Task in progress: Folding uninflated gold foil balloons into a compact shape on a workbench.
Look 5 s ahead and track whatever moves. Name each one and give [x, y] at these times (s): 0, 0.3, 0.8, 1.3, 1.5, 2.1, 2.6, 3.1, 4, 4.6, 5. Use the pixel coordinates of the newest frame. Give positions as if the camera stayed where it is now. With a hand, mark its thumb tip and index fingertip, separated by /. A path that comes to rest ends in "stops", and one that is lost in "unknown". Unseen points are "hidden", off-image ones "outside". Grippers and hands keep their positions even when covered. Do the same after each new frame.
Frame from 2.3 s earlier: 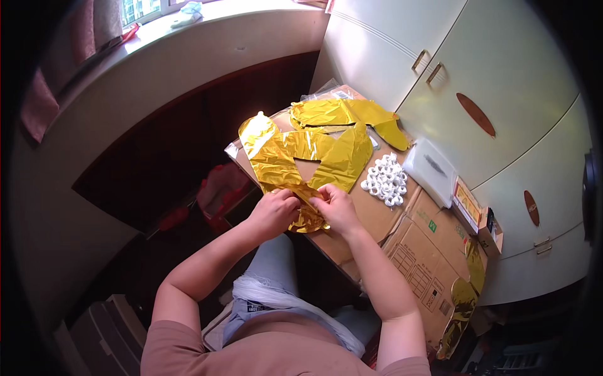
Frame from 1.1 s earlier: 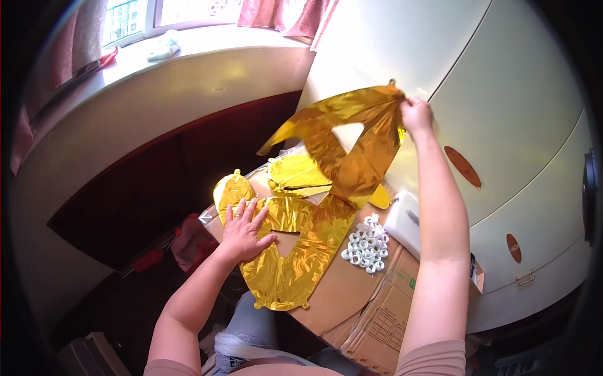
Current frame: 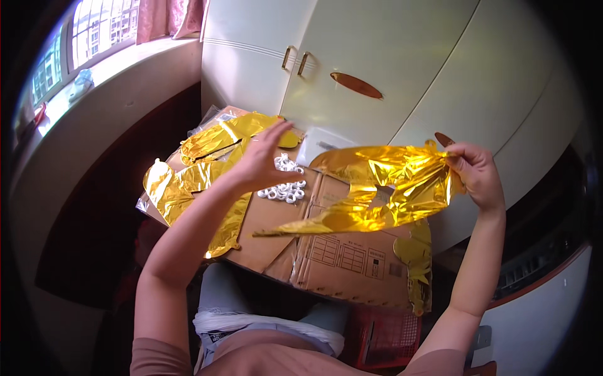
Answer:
gold foil letter A balloon: [386, 188] [396, 249] [332, 250] [330, 246] [329, 247] [318, 240] [295, 238] stops
gold foil letter L balloons: [236, 132] [236, 132] [236, 132] [236, 132] [236, 132] [236, 132] [236, 132] [235, 132] [230, 135] [267, 105] [263, 117]
left hand: [299, 176]/[291, 122] [335, 209]/[330, 206] [283, 247]/[277, 243] [277, 256]/[278, 229] [276, 264]/[283, 242] [273, 256]/[275, 237] [194, 164]/[193, 158] [195, 166]/[192, 167] [188, 152]/[187, 154] [201, 155]/[200, 148] [192, 164]/[189, 166]
right hand: [448, 153]/[444, 158] [467, 205]/[463, 208] [364, 201]/[365, 199] [355, 212]/[357, 202] [349, 228]/[350, 217] [348, 221]/[349, 211] [312, 174]/[312, 171] [211, 151]/[213, 146] [203, 149]/[212, 148] [288, 71]/[292, 72] [245, 82]/[243, 85]

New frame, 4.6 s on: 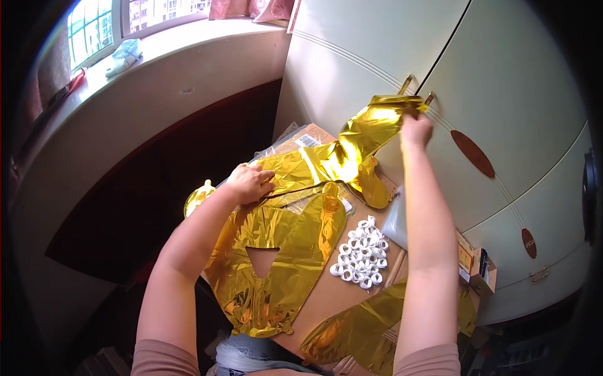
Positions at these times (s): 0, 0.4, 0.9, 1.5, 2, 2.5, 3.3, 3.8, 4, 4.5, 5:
gold foil letter L balloons: [363, 136] [357, 155] [309, 160] [323, 161] [326, 161] [315, 162] [310, 159] [356, 137] [388, 127] [475, 137] [510, 260]
left hand: [272, 187]/[271, 175] [258, 195]/[253, 195] [264, 181]/[265, 182] [264, 185]/[266, 183] [264, 189]/[284, 178] [252, 178]/[253, 163] [277, 164]/[273, 156] [304, 177]/[306, 167] [304, 177]/[307, 167] [302, 177]/[304, 169] [413, 266]/[413, 299]
right hand: [405, 110]/[408, 112] [352, 111]/[348, 113] [297, 129]/[303, 137] [295, 139]/[297, 136] [274, 149]/[282, 150] [268, 193]/[271, 177] [307, 149]/[313, 155] [376, 118]/[381, 128] [424, 107]/[429, 111] [521, 126]/[518, 132] [550, 261]/[548, 249]

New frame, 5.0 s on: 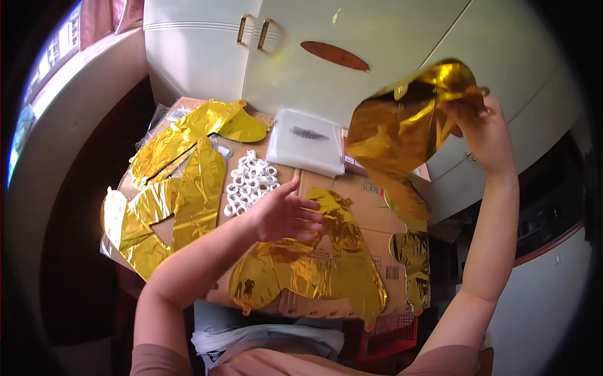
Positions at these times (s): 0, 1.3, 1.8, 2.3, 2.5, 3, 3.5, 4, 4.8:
gold foil letter L balloons: [400, 127] [328, 246] [329, 239] [329, 242] [329, 242] [326, 248] stops
left hand: [297, 175]/[319, 209] [316, 203]/[306, 187] [315, 193]/[314, 169] [307, 211]/[308, 197] [307, 218]/[306, 204] [316, 240]/[321, 227] [313, 255]/[320, 237] [310, 262]/[318, 244] unknown
right hand: [444, 100]/[437, 93] [339, 304]/[336, 295] [337, 299]/[334, 288] [334, 298]/[329, 289] [333, 299]/[328, 289] [328, 306]/[321, 292] [328, 310]/[330, 293] [312, 328]/[312, 306] [331, 313]/[331, 305]

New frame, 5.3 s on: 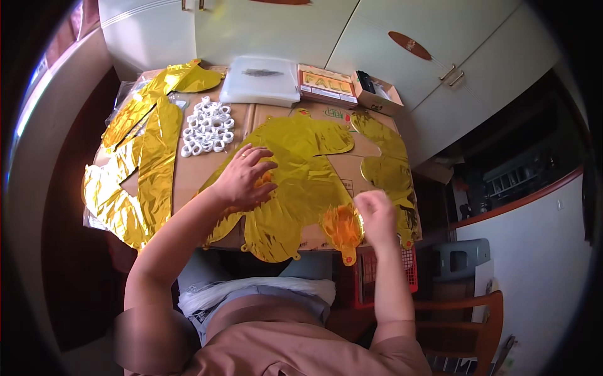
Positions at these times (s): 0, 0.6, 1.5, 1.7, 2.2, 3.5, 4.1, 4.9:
gold foil letter F balloon: [388, 172] [388, 172] [398, 174] [399, 174] [395, 172] [506, 130] [507, 151] [469, 154]
left hand: [272, 186]/[274, 165] [318, 186]/[323, 175] [373, 220]/[378, 213] [378, 225]/[383, 217] [392, 227]/[395, 221] [394, 196]/[391, 166] [390, 176]/[390, 148] [383, 228]/[383, 222]
right hand: [358, 198]/[362, 199] [384, 179]/[389, 182] [403, 231]/[404, 231] [403, 224]/[408, 227] [415, 215]/[417, 212] [547, 119]/[549, 125] [553, 133]/[555, 136] [488, 65]/[502, 81]

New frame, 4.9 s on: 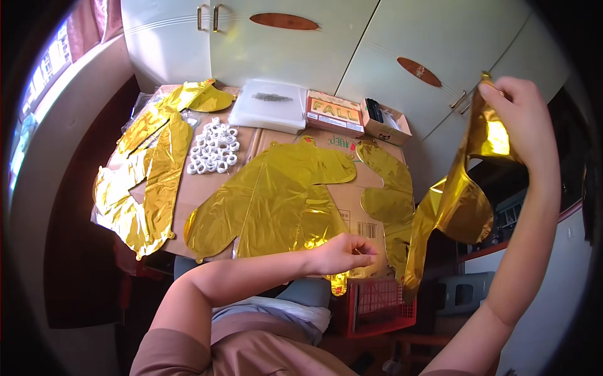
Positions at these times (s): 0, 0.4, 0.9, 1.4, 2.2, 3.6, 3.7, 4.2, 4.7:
gold foil letter F balloon: [460, 188] [416, 124] [372, 128] [289, 237] [280, 212] [271, 222] [270, 223] [268, 218] [268, 218]
left hand: [373, 260]/[375, 254] [334, 282]/[341, 284] [290, 169]/[327, 178] [295, 188]/[291, 174] [283, 191]/[283, 166] [283, 206]/[285, 187] [283, 206]/[285, 187] [283, 204]/[284, 186] [242, 229]/[242, 212]
right hand: [485, 87]/[502, 103] [439, 48]/[456, 60] [467, 102]/[460, 109] [298, 285]/[295, 275] [274, 264]/[264, 262] [285, 287]/[278, 290] [290, 290]/[285, 294] [292, 273]/[294, 269] [308, 222]/[314, 207]

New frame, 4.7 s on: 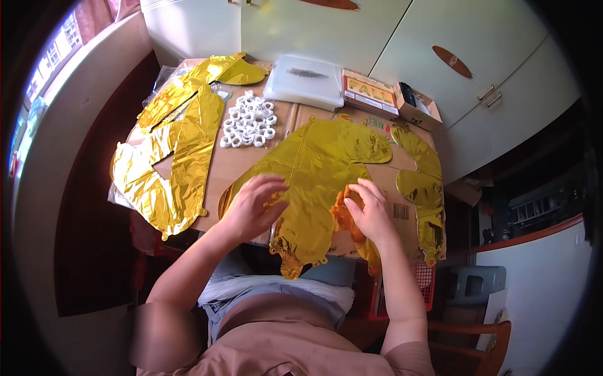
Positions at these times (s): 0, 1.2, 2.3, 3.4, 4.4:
gold foil letter A balloon: [273, 169] [273, 169] [273, 169] [273, 169] [266, 186]
left hand: [284, 206]/[284, 188] [280, 269]/[292, 261] [286, 259]/[295, 255] [266, 258]/[271, 252] [233, 217]/[217, 186]
right hand: [348, 200]/[353, 185] [334, 260]/[334, 237] [333, 245]/[330, 238] [332, 228]/[338, 202] [330, 215]/[335, 198]

